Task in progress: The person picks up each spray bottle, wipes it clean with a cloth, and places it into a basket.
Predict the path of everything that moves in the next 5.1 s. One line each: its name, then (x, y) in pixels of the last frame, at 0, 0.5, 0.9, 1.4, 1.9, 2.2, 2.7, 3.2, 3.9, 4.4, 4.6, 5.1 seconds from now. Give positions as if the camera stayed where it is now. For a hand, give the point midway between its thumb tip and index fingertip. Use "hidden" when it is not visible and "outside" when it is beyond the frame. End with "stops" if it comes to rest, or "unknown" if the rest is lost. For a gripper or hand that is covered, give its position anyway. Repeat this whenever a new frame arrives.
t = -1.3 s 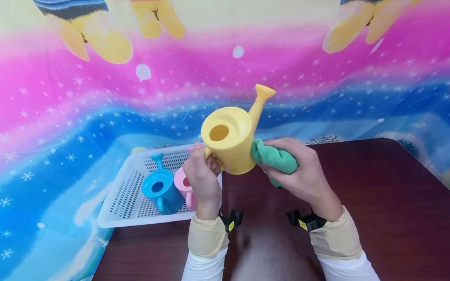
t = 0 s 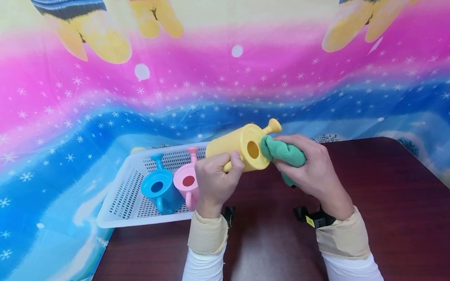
yellow watering can: (240, 147) (252, 160) (249, 162) (241, 155) (245, 162) (240, 155) (239, 175) (252, 190) (266, 206) (280, 220) (283, 223) (289, 231)
green cloth: (283, 153) (285, 151) (280, 157) (275, 172) (290, 161) (320, 150) (315, 159) (305, 171) (297, 168) (315, 182) (315, 184) (285, 180)
left hand: (235, 166) (245, 172) (246, 171) (236, 166) (229, 169) (211, 168) (203, 175) (215, 178) (231, 184) (248, 189) (251, 190) (257, 194)
right hand: (278, 152) (281, 149) (274, 158) (269, 174) (283, 162) (313, 147) (309, 157) (296, 175) (287, 173) (305, 187) (306, 189) (278, 187)

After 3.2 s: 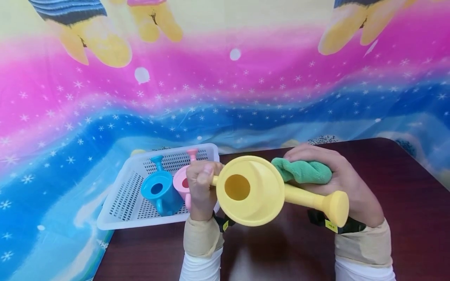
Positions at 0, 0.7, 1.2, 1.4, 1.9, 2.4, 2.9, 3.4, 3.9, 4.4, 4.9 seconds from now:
yellow watering can: (250, 190) (264, 206) (277, 220) (281, 222) (286, 230) (288, 233) (283, 227) (249, 197) (188, 149) (122, 163) (110, 177)
green cloth: (302, 171) (294, 168) (311, 182) (312, 184) (282, 180) (291, 186) (302, 184) (302, 175) (301, 163) (311, 165) (321, 170)
left hand: (214, 179) (229, 184) (246, 189) (249, 191) (255, 194) (259, 196) (252, 192) (213, 178) (154, 167) (99, 181) (98, 183)
right hand: (293, 175) (284, 174) (303, 187) (304, 189) (276, 188) (285, 192) (297, 191) (295, 177) (292, 160) (304, 160) (320, 162)

